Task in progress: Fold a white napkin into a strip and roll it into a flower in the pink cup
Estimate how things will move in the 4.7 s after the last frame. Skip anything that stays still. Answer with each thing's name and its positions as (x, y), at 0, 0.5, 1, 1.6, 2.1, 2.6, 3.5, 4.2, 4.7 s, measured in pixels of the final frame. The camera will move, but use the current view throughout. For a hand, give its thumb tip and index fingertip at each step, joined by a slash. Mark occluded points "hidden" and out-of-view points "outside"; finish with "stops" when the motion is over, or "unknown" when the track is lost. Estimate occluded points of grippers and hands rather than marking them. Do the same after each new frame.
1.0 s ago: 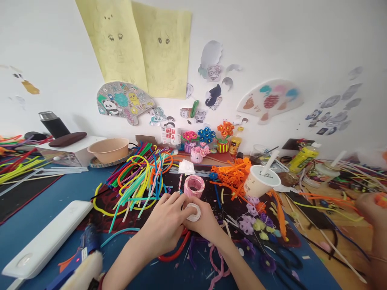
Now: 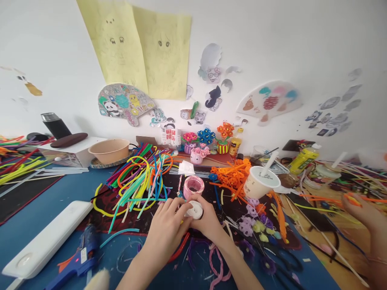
rolled white napkin: (195, 210) (192, 212) (194, 214) (193, 214) (192, 212) (191, 213) (192, 214) (190, 216) (188, 215)
left hand: (187, 215)/(191, 209) (183, 203)/(184, 208) (187, 202)/(187, 208) (186, 212)/(188, 212) (185, 211)/(185, 211) (180, 207)/(181, 212) (183, 212)/(186, 214) (184, 213)/(187, 211) (184, 205)/(184, 213)
right hand: (186, 222)/(187, 206) (183, 227)/(183, 210) (182, 226)/(185, 216) (183, 230)/(182, 206) (182, 229)/(182, 207) (181, 227)/(181, 203) (184, 224)/(182, 208) (183, 226)/(180, 209) (183, 226)/(180, 212)

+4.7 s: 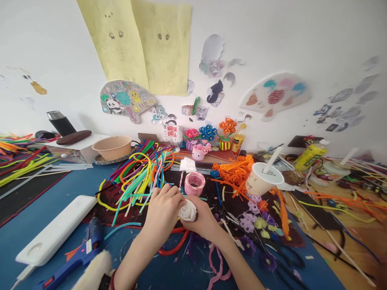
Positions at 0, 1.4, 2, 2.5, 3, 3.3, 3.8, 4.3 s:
rolled white napkin: (188, 210) (192, 212) (201, 207) stops
left hand: (184, 201)/(184, 208) (190, 205)/(189, 193) (197, 215)/(200, 217) (194, 211)/(192, 215) (192, 208)/(191, 216) (192, 207)/(191, 214) (192, 206)/(194, 211) (187, 217)/(195, 219)
right hand: (183, 221)/(180, 207) (183, 219)/(185, 205) (192, 208)/(195, 199) stops

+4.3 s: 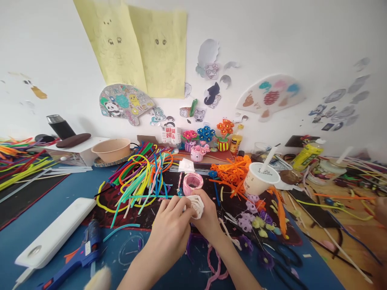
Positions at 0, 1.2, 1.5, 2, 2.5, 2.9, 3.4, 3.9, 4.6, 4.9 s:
rolled white napkin: (196, 206) (192, 204) (188, 202) (186, 205) (178, 206) (178, 207) (176, 199) (180, 205) stops
left hand: (185, 217)/(193, 219) (189, 216)/(189, 217) (183, 211)/(182, 213) (189, 208)/(181, 190) (187, 204)/(175, 191) (186, 204)/(174, 190) (182, 198)/(172, 186) (187, 204)/(180, 191) (187, 205)/(180, 189) (186, 204)/(179, 188)
right hand: (187, 210)/(191, 201) (185, 221)/(183, 194) (182, 216)/(183, 197) (182, 217)/(183, 195) (189, 208)/(184, 205) (191, 208)/(187, 207) (186, 210)/(181, 209) (191, 203)/(187, 201) (189, 210)/(188, 204) (188, 208)/(187, 203)

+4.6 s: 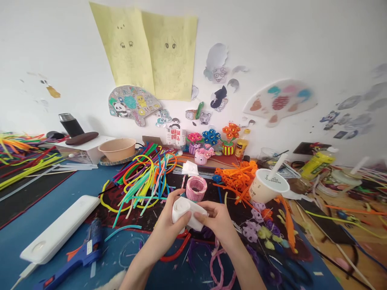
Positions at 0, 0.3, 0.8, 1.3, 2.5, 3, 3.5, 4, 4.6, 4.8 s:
rolled white napkin: (184, 211) (184, 208) (187, 204) (189, 205) (192, 205) (199, 207) (200, 215) (196, 217) (197, 210) (203, 191)
left hand: (191, 209)/(184, 192) (190, 208)/(183, 191) (191, 203)/(184, 189) (195, 209)/(184, 188) (189, 215)/(184, 194) (194, 221)/(191, 197) (195, 217)/(193, 198) (201, 210)/(190, 198) (194, 212)/(188, 195) (195, 198)/(194, 182)
right hand: (192, 214)/(191, 208) (192, 212)/(190, 207) (192, 211)/(188, 199) (193, 212)/(191, 197) (193, 211)/(193, 194) (189, 216)/(194, 196) (189, 222)/(195, 203) (191, 219)/(195, 204) (194, 215)/(196, 201) (200, 195)/(204, 183)

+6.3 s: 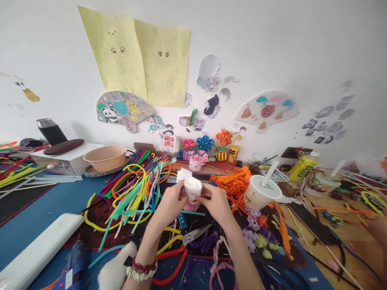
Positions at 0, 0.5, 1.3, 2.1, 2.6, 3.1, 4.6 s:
rolled white napkin: (193, 188) (190, 185) (190, 188) (194, 190) (194, 191) (193, 192) (193, 198)
pink pipe-cleaner cup: (192, 205) (192, 205) (197, 201) (199, 200) (199, 203) stops
left hand: (186, 196)/(192, 187) (197, 194)/(190, 174) (194, 194)/(192, 178) (196, 195)/(197, 181) (196, 198)/(198, 181) (188, 200)/(197, 181) (194, 203)/(200, 190)
right hand: (195, 197)/(193, 187) (197, 195)/(192, 188) (192, 207)/(195, 188) (192, 208)/(198, 185) (185, 211)/(191, 189) stops

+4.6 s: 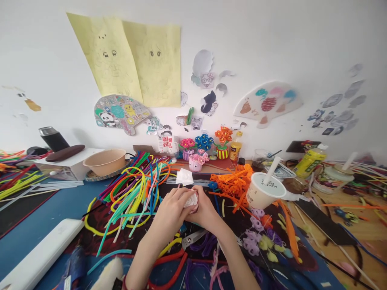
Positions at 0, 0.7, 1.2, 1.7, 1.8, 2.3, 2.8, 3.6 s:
rolled white napkin: (191, 200) (194, 197) (196, 197) (196, 199) (197, 199) (200, 201) (198, 203) (194, 200)
pink pipe-cleaner cup: (192, 207) (196, 200) (199, 200) (199, 202) (199, 202) (201, 203) (199, 206) (194, 205)
left hand: (192, 205)/(198, 192) (192, 220)/(197, 196) (199, 222)/(208, 201) (201, 222)/(208, 201) (201, 222)/(209, 202) (196, 221)/(204, 198) (191, 222)/(200, 200) (186, 216)/(182, 187)
right hand: (184, 215)/(189, 193) (187, 209)/(194, 188) (194, 198)/(197, 185) (194, 199)/(196, 186) (195, 199)/(196, 186) (195, 200)/(197, 187) (188, 205)/(193, 191) (207, 190)/(184, 190)

